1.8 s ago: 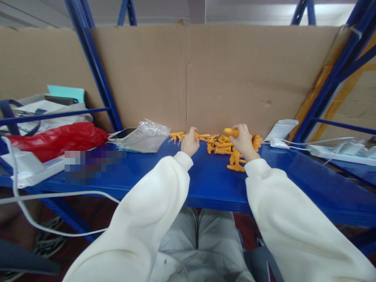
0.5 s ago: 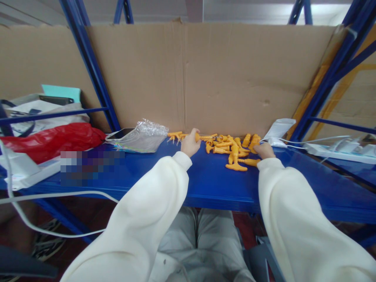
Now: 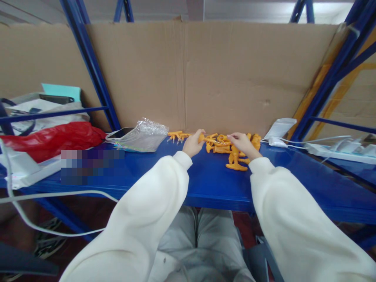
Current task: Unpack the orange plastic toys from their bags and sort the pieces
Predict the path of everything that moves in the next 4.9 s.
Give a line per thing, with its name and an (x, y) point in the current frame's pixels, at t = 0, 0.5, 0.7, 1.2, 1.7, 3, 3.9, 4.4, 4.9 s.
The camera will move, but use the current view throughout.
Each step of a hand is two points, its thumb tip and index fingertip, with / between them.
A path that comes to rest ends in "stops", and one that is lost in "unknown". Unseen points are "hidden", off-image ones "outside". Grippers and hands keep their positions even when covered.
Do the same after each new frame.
orange T-handle corkscrew: (204, 139) (210, 136) (214, 135) (217, 133) (195, 135) (187, 136) stops
left hand: (202, 141)/(205, 134) (205, 139)/(208, 129) (209, 141)/(212, 134) (218, 150)/(218, 153) (201, 140)/(201, 142) (188, 136)/(188, 137) (209, 152)/(210, 148) stops

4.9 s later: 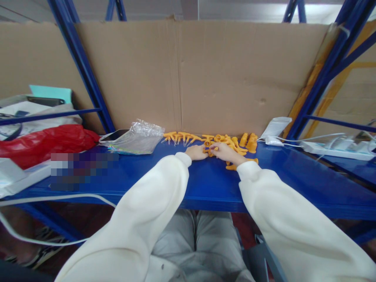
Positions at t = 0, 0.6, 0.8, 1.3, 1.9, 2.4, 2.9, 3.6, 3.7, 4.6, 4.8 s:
orange T-handle corkscrew: (206, 150) (199, 141) (199, 140) (202, 141) (196, 136) (195, 136) (195, 133) stops
orange plastic corkscrew sleeve: (214, 150) (210, 140) (212, 138) (214, 142) (211, 136) (209, 136) (210, 133) stops
left hand: (208, 154)/(206, 150) (200, 143)/(197, 139) (200, 142)/(200, 137) (205, 145)/(206, 139) (196, 138)/(198, 130) (192, 138)/(194, 128) (193, 136)/(198, 130) (196, 140)/(198, 134) (196, 139)/(198, 132) (195, 136)/(196, 126) (195, 137)/(196, 126)
right hand: (211, 150)/(206, 150) (209, 143)/(209, 136) (217, 135)/(218, 132) (216, 133)/(212, 137) (212, 131)/(213, 135) (208, 138)/(211, 135) (211, 136)/(213, 132) (211, 138)/(213, 134) (212, 136)/(214, 133) stops

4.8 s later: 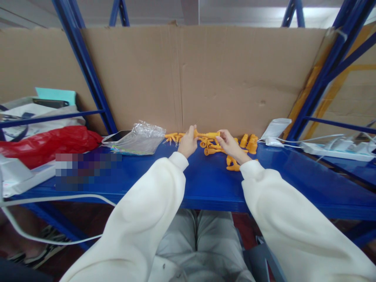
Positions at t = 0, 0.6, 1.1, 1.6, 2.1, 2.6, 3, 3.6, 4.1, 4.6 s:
orange T-handle corkscrew: (198, 135) (203, 136) (204, 137) (204, 139) (205, 140) (208, 140) (206, 141) (202, 139) stops
orange plastic corkscrew sleeve: (213, 136) (216, 144) (216, 144) (216, 145) (216, 147) (217, 145) (217, 147) (215, 143) (215, 139) (215, 139)
left hand: (196, 138)/(197, 127) (199, 138)/(204, 126) (199, 139)/(206, 128) (199, 141)/(205, 130) (201, 143)/(207, 131) (203, 141)/(211, 130) (203, 144)/(207, 133) (199, 142)/(202, 131) stops
right hand: (213, 136)/(216, 134) (211, 137)/(215, 147) (207, 148)/(213, 151) (210, 148)/(212, 149) (211, 151)/(214, 152) (215, 150)/(216, 156) (218, 147)/(219, 146) (212, 145)/(213, 143) stops

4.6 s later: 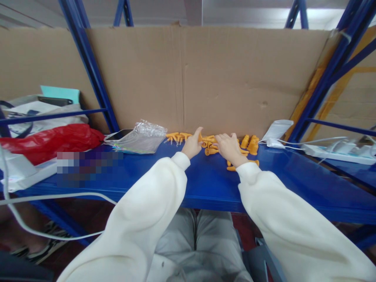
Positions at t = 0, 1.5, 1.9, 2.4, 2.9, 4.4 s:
orange plastic corkscrew sleeve: (216, 139) (219, 140) (224, 139) (253, 143) hidden (253, 142)
left hand: (200, 142)/(202, 128) (202, 146)/(202, 134) (199, 145)/(197, 133) (198, 146)/(198, 133) (199, 146)/(199, 133) (208, 150)/(215, 147)
right hand: (214, 142)/(215, 141) (218, 142)/(214, 139) (226, 139)/(224, 136) (252, 143)/(255, 139) unknown

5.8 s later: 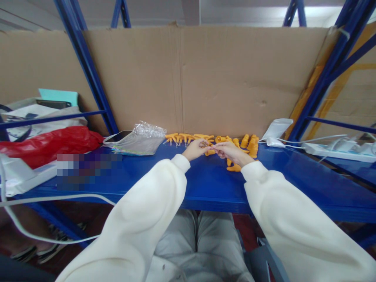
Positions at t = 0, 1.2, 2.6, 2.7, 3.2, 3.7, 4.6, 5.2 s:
orange T-handle corkscrew: hidden hidden (210, 129) (209, 132) (204, 141) (199, 139) stops
orange plastic corkscrew sleeve: hidden hidden (220, 143) (219, 146) (218, 147) (214, 140) stops
right hand: (210, 147)/(215, 150) (211, 156)/(212, 161) (214, 133)/(212, 140) (214, 135)/(213, 142) (211, 139)/(212, 147) (214, 135)/(217, 140) (215, 135)/(217, 138) (214, 141)/(217, 136)

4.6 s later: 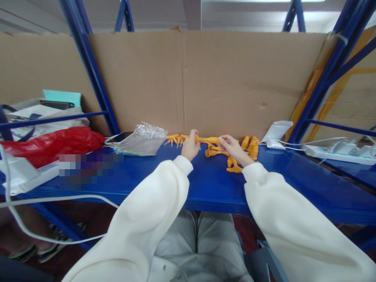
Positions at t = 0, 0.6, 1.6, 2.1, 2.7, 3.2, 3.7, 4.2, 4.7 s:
orange plastic corkscrew sleeve: (214, 140) (214, 140) (216, 141) (216, 142) (223, 138) (250, 133) (255, 142) (248, 142) (246, 143)
right hand: (215, 137)/(218, 139) (214, 142)/(217, 138) (215, 143)/(218, 139) (217, 146)/(218, 140) (227, 141)/(221, 135) (247, 137)/(251, 134) (252, 144)/(256, 142) (246, 143)/(248, 141) (247, 144)/(246, 141)

